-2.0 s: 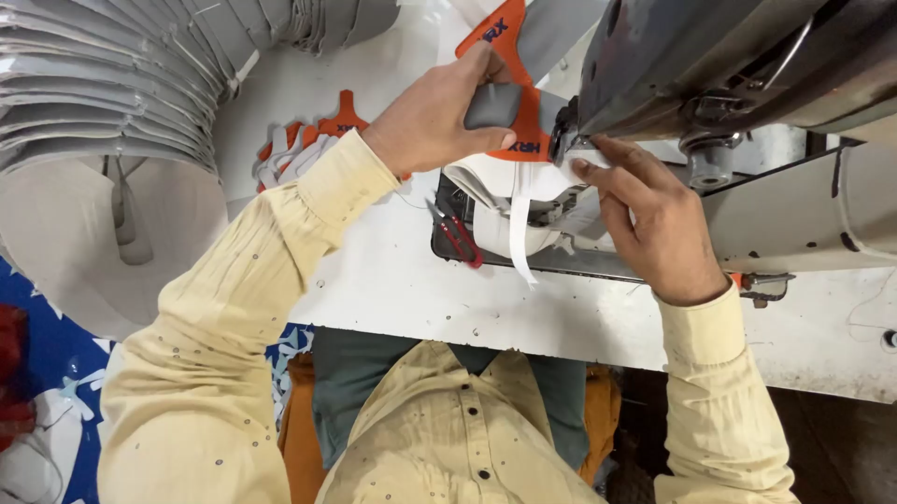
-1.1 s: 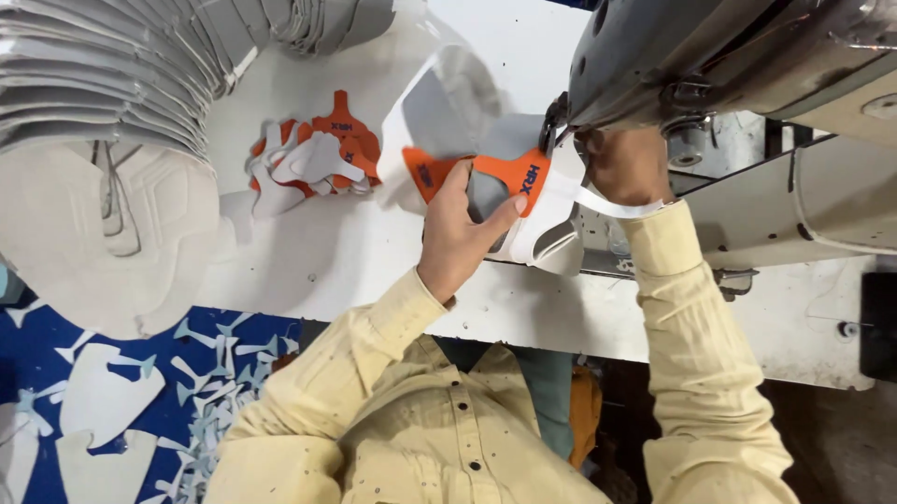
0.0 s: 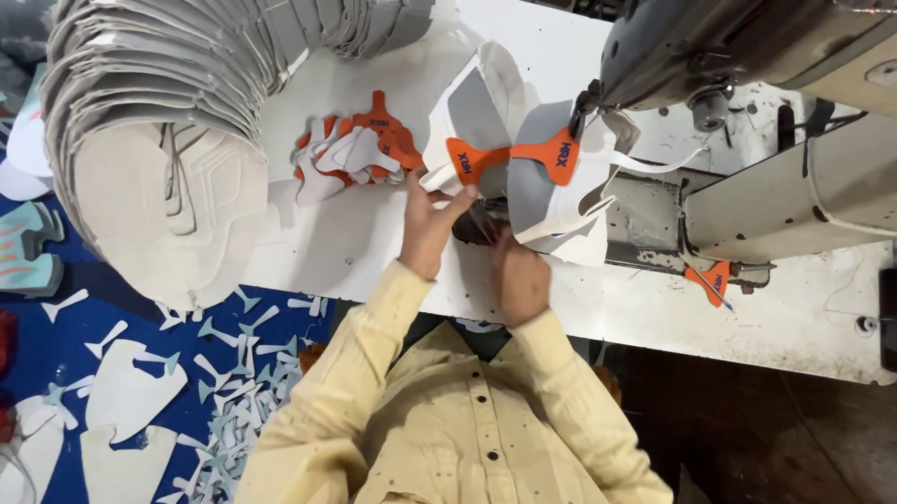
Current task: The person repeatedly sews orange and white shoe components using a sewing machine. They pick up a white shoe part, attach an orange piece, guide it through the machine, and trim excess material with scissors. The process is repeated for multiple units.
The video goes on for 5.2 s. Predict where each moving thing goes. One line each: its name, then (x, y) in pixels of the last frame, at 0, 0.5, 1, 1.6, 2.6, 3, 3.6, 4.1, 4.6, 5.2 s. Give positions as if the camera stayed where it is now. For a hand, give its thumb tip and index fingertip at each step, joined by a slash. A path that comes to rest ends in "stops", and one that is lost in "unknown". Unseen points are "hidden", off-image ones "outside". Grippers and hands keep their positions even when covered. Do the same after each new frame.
grey and white shoe upper: (558, 182) (558, 182) (558, 182) (572, 179) (578, 184) (570, 185) (573, 184) (570, 180) (563, 182) (576, 165)
red-handled thread snips: (484, 224) (497, 188) (501, 159) (507, 221) stops
left hand: (468, 191)/(436, 164) (444, 157)/(425, 153) (440, 165)/(423, 161) (546, 154)/(543, 159) (565, 147)/(551, 143) (565, 137)/(555, 134) (567, 151)/(562, 144) (549, 171)/(568, 158) (546, 142)/(562, 152) (562, 151)/(559, 147)
right hand: (504, 248)/(507, 241) (498, 197)/(481, 208) (508, 172)/(491, 188) (597, 266)/(612, 237) (619, 159)/(605, 165) (583, 158)/(605, 149) (585, 154)/(612, 137) (585, 156)/(607, 143) (578, 162)/(611, 146) (561, 237)/(570, 203)

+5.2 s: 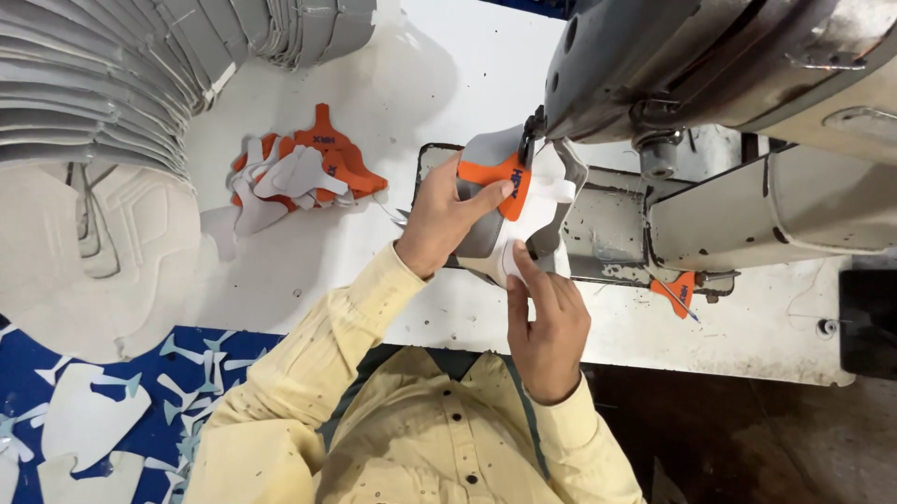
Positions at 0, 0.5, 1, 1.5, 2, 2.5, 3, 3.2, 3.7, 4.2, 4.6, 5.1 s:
grey and white shoe upper: (521, 203) (519, 192) (513, 179) (509, 175) (504, 178) (513, 180) (511, 187) (514, 184) (518, 174) (526, 151) (536, 143) (520, 150)
left hand: (507, 186)/(505, 178) (517, 156)/(514, 137) (512, 139)/(504, 127) (503, 127)/(488, 123) (435, 147)/(449, 141) (475, 224)/(481, 199) (502, 244)/(502, 202) (512, 247)/(510, 203) (517, 236)/(523, 192) (488, 199)/(506, 171) (487, 168)/(499, 161) (313, 262)/(270, 239)
right hand: (514, 277)/(519, 243) (533, 250)/(532, 216) (535, 238)/(540, 194) (554, 209)/(549, 170) (559, 211)/(555, 173) (556, 217)/(552, 178) (573, 189)/(558, 172) (580, 175)/(558, 158) (586, 162)/(566, 145) (593, 171)/(576, 153) (841, 278)/outside (737, 331)/(735, 310)

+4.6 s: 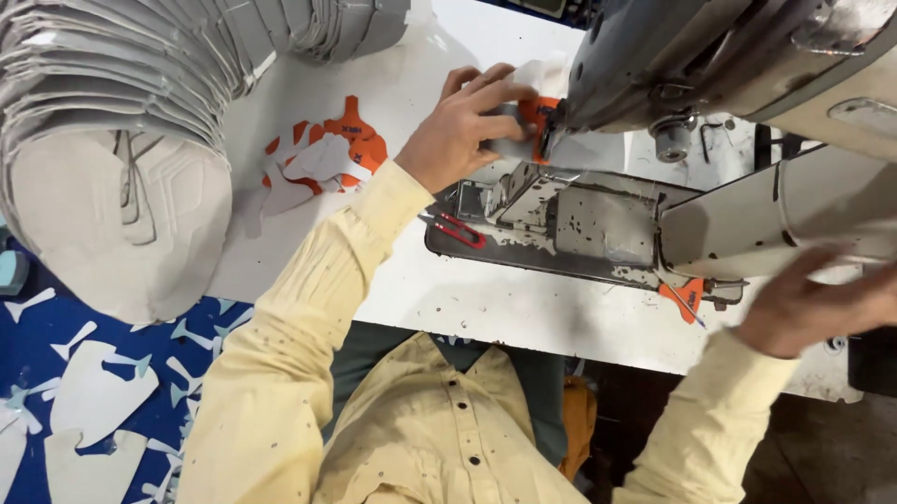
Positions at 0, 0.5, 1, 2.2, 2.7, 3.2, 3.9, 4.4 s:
grey and white shoe upper: (118, 217) (118, 217) (122, 254) (465, 282) (536, 285) (547, 286) (560, 281) (562, 279)
orange HRX heel patch: hidden hidden hidden hidden hidden (330, 237) (523, 365) (545, 351)
left hand: (499, 151)/(511, 142) (331, 231)/(293, 204) (23, 374)/(14, 388) (500, 350)/(505, 300) (392, 253)/(371, 224) (342, 260)/(334, 261) (526, 347)/(522, 340) (549, 333)/(536, 333)
right hand: (841, 264)/outside (737, 314)/(735, 293) (483, 324)/(468, 315) (562, 393)/(554, 364) (531, 338)/(535, 321) (543, 339)/(549, 316) (564, 333)/(562, 318) (561, 338)/(557, 326)

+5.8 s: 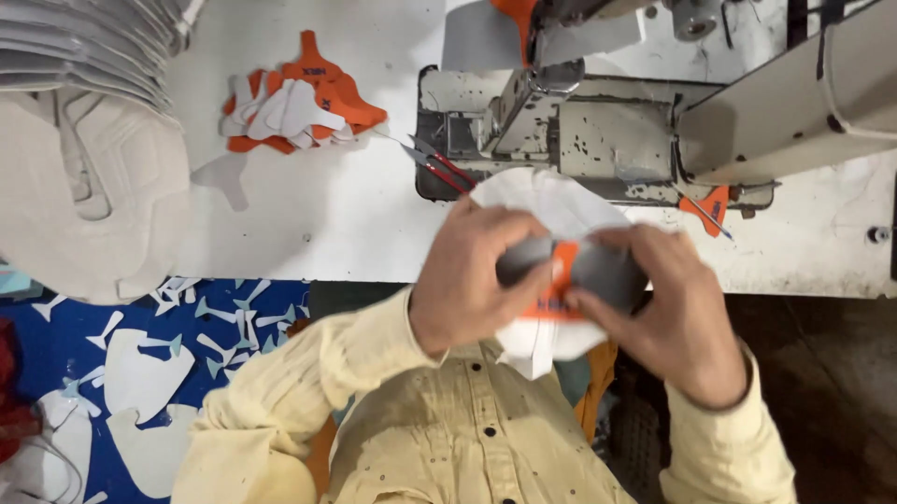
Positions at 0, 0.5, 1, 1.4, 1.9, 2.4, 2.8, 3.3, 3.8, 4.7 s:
grey and white shoe upper: (526, 31) (526, 31) (526, 31) (526, 31) (526, 31) (526, 31) (526, 31) (526, 31) outside outside
grey and white shoe upper: (554, 266) (528, 142) (528, 128) (529, 122) (531, 119) (532, 117) (530, 113) (526, 109) (533, 113) (496, 72)
orange HRX heel patch: (556, 291) (513, 118) (510, 100) (515, 100) (517, 97) (516, 94) (517, 95) (515, 92) (519, 93) (498, 46)
left hand: (550, 265)/(539, 245) (504, 89)/(493, 94) (504, 70)/(493, 78) (509, 71)/(489, 64) (499, 105)/(484, 46) (503, 111)/(489, 47) (497, 102)/(479, 43) (497, 102)/(477, 40) (496, 99)/(474, 28) (481, 43)/outside
right hand: (573, 304)/(600, 241) (528, 125)/(586, 54) (524, 106)/(571, 17) (530, 105)/(577, 30) (571, 142)/(574, 66) (583, 146)/(551, 96) (587, 146)/(555, 94) (584, 143)/(554, 98) (600, 147)/(554, 97) (538, 134)/(520, 64)

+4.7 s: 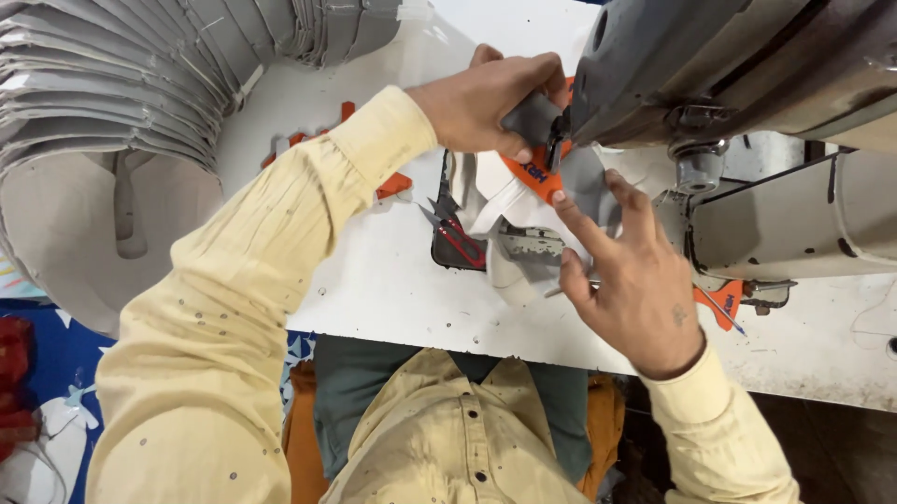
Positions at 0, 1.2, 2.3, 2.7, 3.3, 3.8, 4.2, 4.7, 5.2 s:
grey and white shoe upper: (558, 87) (547, 80) (508, 102) (433, 188) (415, 199) (419, 191) (423, 205) (413, 186) (409, 187)
grey and white shoe upper: (533, 182) (517, 187) (533, 216) (537, 239) (532, 254) stops
orange HRX heel patch: (538, 168) (530, 149) (530, 174) (530, 221) (519, 231) stops
red-handled thread snips: (454, 237) (454, 237) (454, 237) (456, 257) (458, 281) (460, 296) (468, 277) (459, 246) (470, 218)
left hand: (522, 161)/(556, 101) (510, 157)/(517, 95) (516, 183)/(511, 149) (531, 246)/(503, 209) (430, 260)/(402, 227) (405, 214)/(388, 200) (404, 220)/(386, 203) (399, 216)/(379, 197) (401, 220)/(385, 209)
right hand: (571, 255)/(560, 195) (599, 216)/(575, 183) (627, 174)/(627, 155) (624, 157)/(633, 131) (434, 276)/(439, 250) (494, 300)/(491, 286) (484, 284)/(463, 294) (469, 256)/(452, 268) (479, 231)/(462, 252)

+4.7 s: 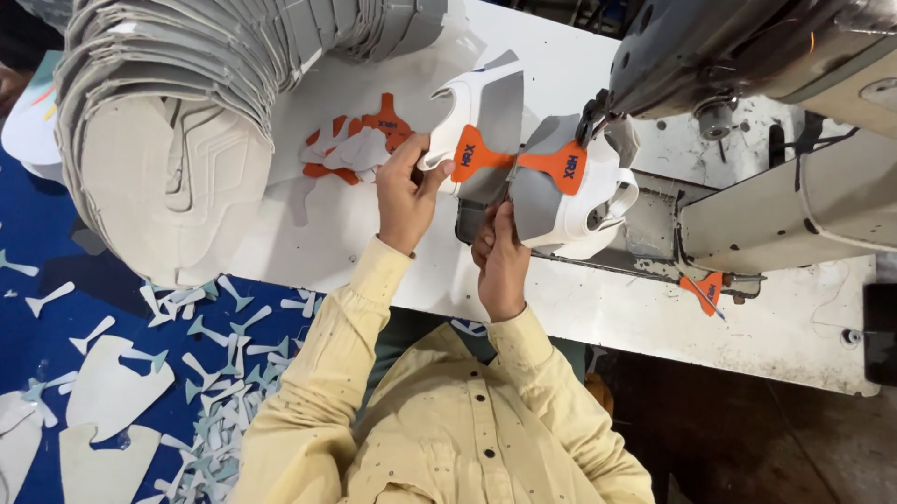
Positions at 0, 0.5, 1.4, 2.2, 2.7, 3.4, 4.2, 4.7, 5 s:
grey and white shoe upper: (572, 185) (572, 185) (586, 188) (587, 198) (584, 197) (587, 194) (577, 191) stops
red-handled thread snips: (505, 192) (513, 173) hidden hidden hidden hidden (523, 223) stops
left hand: (458, 161)/(439, 148) (457, 166)/(440, 160) (557, 218)/(569, 164) (570, 166)/(555, 166) (569, 168)/(564, 158) (568, 186)/(567, 176) (552, 161)/(557, 159) (567, 179)/(563, 170) (565, 180)/(566, 171)
right hand: (507, 208)/(490, 220) (514, 191)/(497, 209) (580, 233)/(584, 241) (618, 193)/(602, 165) (592, 184)/(600, 172) (585, 179)/(605, 166) (585, 176)/(604, 164) (597, 180)/(617, 163) (568, 245)/(598, 215)

